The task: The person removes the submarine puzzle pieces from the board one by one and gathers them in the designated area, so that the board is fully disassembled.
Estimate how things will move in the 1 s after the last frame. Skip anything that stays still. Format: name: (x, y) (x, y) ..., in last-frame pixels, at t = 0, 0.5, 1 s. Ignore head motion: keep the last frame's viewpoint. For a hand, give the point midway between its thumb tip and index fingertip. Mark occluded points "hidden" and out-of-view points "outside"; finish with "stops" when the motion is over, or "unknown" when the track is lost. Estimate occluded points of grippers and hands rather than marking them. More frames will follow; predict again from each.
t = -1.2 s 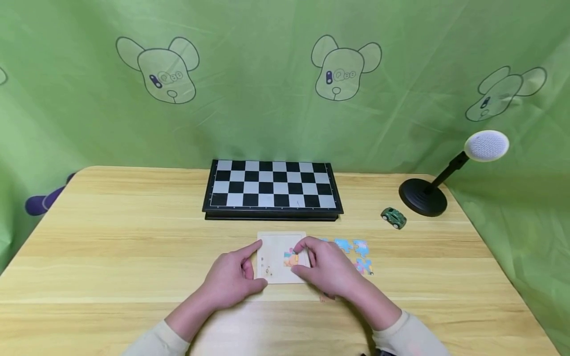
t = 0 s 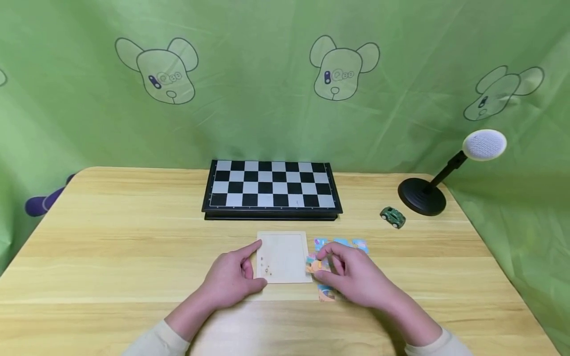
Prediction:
orange and teal puzzle piece: (314, 265) (344, 275) (368, 282)
right hand: (328, 265) (358, 275) (380, 282)

